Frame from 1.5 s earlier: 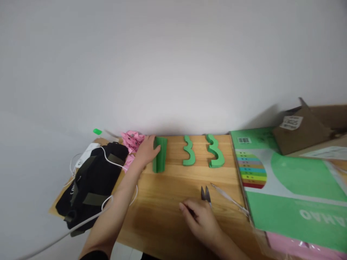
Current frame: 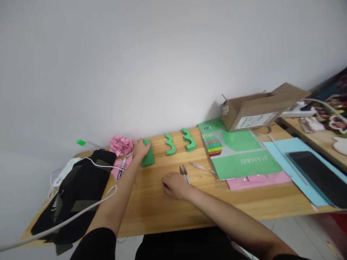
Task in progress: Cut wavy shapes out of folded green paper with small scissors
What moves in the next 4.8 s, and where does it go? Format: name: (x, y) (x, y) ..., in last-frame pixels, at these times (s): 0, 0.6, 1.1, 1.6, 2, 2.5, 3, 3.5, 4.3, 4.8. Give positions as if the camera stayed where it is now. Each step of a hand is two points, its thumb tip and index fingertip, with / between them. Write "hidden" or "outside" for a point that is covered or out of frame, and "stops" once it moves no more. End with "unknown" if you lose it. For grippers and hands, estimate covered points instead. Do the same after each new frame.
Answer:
folded green paper: (148, 153) (144, 160) (162, 176) (152, 183) (152, 183) (152, 183) (152, 183) (152, 183) (152, 183) (159, 178)
folded green paper: hidden hidden (151, 150) (151, 161) (170, 173) (169, 176) (169, 175) (161, 177) (154, 175) (152, 176)
folded green paper: hidden hidden hidden (137, 148) (137, 148) (139, 148) (124, 152) (133, 167) (126, 165) (126, 169)
left hand: (150, 143)/(145, 140) (149, 141)/(145, 137) (153, 146)/(150, 144) (146, 155)/(147, 152) (152, 153)/(144, 152) (148, 154)/(144, 150) (136, 156)/(138, 157) (153, 175)/(153, 174) (143, 172)/(142, 172) unknown
right hand: (162, 189)/(161, 183) (146, 168)/(148, 164) (167, 181)/(169, 178) (155, 159)/(153, 162) (165, 168)/(166, 167) (166, 169)/(172, 177) (168, 166)/(177, 174) (164, 168)/(169, 176) (160, 180)/(163, 183) (163, 178)/(170, 182)

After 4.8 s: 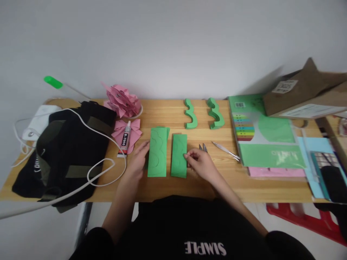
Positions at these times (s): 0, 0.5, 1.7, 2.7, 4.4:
folded green paper: (179, 155) (190, 165) (156, 138) stops
right hand: (182, 155)/(189, 160) (193, 154)/(191, 160) (190, 117)/(193, 113) stops

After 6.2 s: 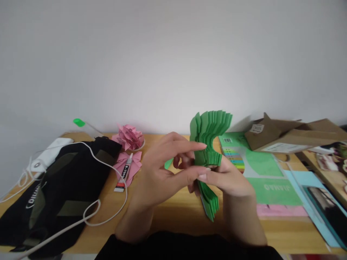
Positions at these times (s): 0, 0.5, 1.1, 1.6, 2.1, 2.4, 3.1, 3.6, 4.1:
stack of wavy green paper cutouts: (207, 157) (205, 161) (206, 163) (203, 161) (202, 161) (201, 161) (189, 164) (171, 210) (169, 221)
left hand: (205, 170)/(210, 147) (209, 171)/(208, 150) (209, 169)/(208, 155) (206, 168)/(208, 156) (207, 171)/(207, 153) (210, 171)/(206, 152) (183, 147)/(184, 150) (161, 215)/(164, 204) (164, 223)/(166, 218)
right hand: (197, 177)/(194, 184) (196, 178)/(193, 176) (197, 180)/(195, 182) (197, 175)/(192, 179) (197, 174)/(190, 182) (190, 179)/(187, 179) (199, 174)/(202, 177) (185, 214)/(185, 214) (184, 222)/(185, 226)

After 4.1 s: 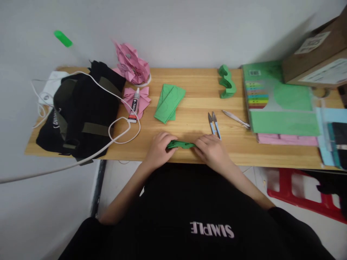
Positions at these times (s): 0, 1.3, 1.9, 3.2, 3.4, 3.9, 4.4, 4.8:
stack of wavy green paper cutouts: (181, 144) (187, 144) (188, 146) (197, 137) (197, 133) (197, 136) (196, 130) (203, 118)
left hand: (176, 146)/(177, 142) (178, 144)/(185, 140) (178, 146)/(185, 141) (191, 141)/(188, 132) (194, 130)/(193, 121) (198, 128)/(196, 124) (197, 120)/(197, 118) (200, 117)/(196, 119)
right hand: (194, 144)/(195, 149) (189, 147)/(185, 143) (194, 148)/(186, 144) (205, 141)/(210, 146) (204, 137)/(212, 144) (202, 139)/(213, 147) (202, 134)/(210, 142) (205, 121)/(210, 131)

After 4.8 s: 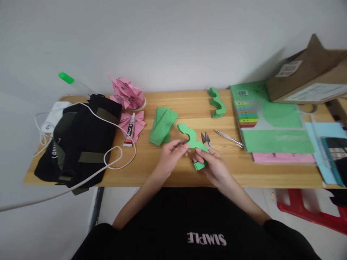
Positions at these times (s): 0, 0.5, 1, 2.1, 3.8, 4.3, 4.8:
stack of wavy green paper cutouts: (194, 144) (195, 136) (199, 109) (193, 102) (192, 104) (192, 105) (195, 107)
left hand: (191, 144)/(188, 144) (191, 136)/(189, 139) (198, 104)/(192, 110) unknown
right hand: (195, 149)/(202, 157) (197, 143)/(196, 139) (206, 113)/(207, 112) (189, 102)/(192, 97) unknown

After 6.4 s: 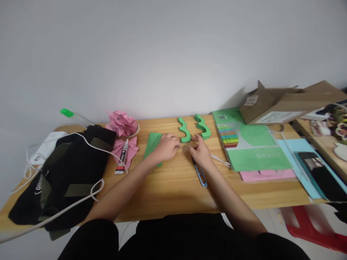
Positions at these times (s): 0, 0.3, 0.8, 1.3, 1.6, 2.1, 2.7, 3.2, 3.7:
folded green paper: (153, 149) (153, 149) (155, 150) (139, 161) (139, 154) (148, 135) (142, 142) (155, 183) (159, 188)
left hand: (174, 146)/(180, 150) (169, 144)/(172, 141) (155, 163)/(150, 155) (148, 161)/(149, 156) (153, 159)/(150, 153) (159, 154)/(157, 147) (150, 152)/(139, 139) (153, 180)/(153, 181) (155, 184)/(155, 184)
right hand: (187, 143)/(190, 135) (192, 148)/(191, 141) (170, 170)/(169, 171) (159, 165)/(157, 152) (157, 163)/(156, 149) (159, 150)/(159, 141) (167, 155)/(161, 155) (182, 176)/(178, 178) (184, 180)/(184, 183)

